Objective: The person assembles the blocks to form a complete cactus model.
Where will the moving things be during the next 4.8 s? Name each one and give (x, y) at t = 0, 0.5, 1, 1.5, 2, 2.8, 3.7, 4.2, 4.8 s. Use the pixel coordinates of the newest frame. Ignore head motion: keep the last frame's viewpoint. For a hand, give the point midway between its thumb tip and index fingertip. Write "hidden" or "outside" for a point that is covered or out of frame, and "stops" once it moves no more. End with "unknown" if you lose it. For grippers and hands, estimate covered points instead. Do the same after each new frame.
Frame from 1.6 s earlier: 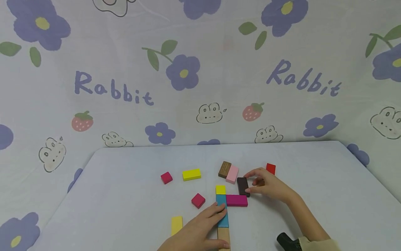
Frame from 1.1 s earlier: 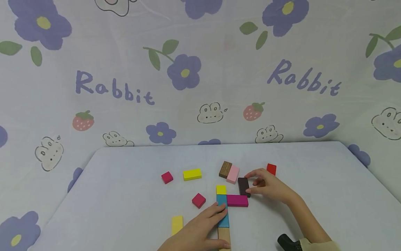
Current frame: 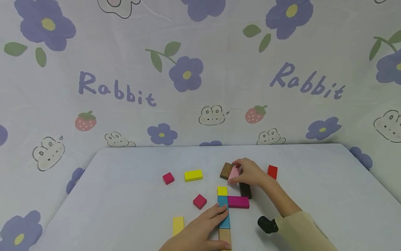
light pink block: (234, 174) (230, 173) (214, 173) (202, 172) stops
brown wood-grain block: (226, 171) (223, 171) (206, 171) (193, 172) stops
bright yellow long block: (194, 176) (194, 176) (192, 176) (180, 176) stops
right hand: (231, 169) (228, 168) (213, 168) (202, 168) (205, 165) (221, 162) (256, 154) (266, 155) (269, 165)

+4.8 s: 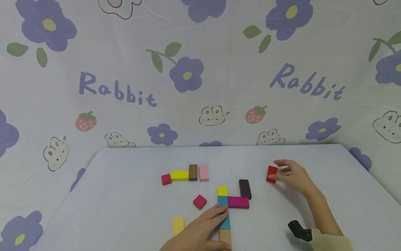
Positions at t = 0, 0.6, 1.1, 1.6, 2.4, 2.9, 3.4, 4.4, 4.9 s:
red block: (272, 174) (272, 173) (270, 173) (263, 171) (253, 171) (252, 172) (250, 172) (244, 170) (243, 171)
right hand: (269, 165) (271, 170) (269, 169) (262, 167) (253, 169) (254, 168) (252, 167) (246, 166) (245, 168)

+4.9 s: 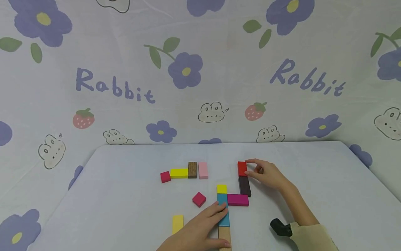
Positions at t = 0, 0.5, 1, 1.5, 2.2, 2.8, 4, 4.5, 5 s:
left hand: (232, 217) (232, 217) (232, 217) (232, 217) (231, 216) (232, 217) (231, 216) (221, 202) (191, 199)

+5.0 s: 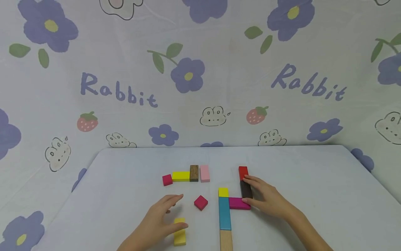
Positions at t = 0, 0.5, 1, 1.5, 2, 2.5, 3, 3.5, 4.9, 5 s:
pale yellow long block: (180, 232) (180, 231) (180, 231) (184, 220) (197, 206) (207, 194) (215, 184) (217, 176) (223, 178) (223, 178)
left hand: (193, 202) (189, 218) (190, 220) (194, 210) (204, 197) (213, 186) (219, 178) (221, 171) (226, 172) (226, 172)

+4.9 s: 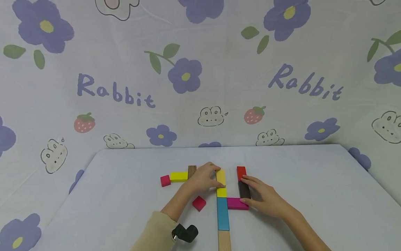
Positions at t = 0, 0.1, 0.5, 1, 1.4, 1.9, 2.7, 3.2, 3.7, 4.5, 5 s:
light pink block: (203, 174) (203, 174) (203, 174) (203, 174) (203, 174) (203, 174) (203, 174) (203, 173) (203, 174) (204, 167) (209, 164)
left hand: (224, 172) (224, 172) (224, 170) (224, 171) (224, 172) (223, 173) (212, 162) (208, 167) (208, 169) (209, 162) (213, 159)

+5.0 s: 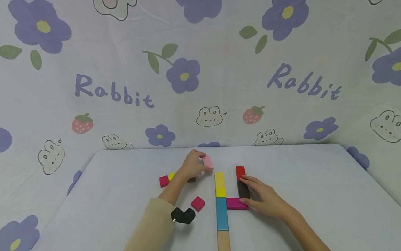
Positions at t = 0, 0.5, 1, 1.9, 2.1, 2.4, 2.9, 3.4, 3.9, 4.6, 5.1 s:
light pink block: (208, 164) (210, 164) (211, 164) (218, 164) stops
left hand: (212, 159) (213, 159) (213, 157) (220, 158) (220, 158) (220, 159) (220, 159) (220, 159) (216, 159) (204, 190) (202, 195)

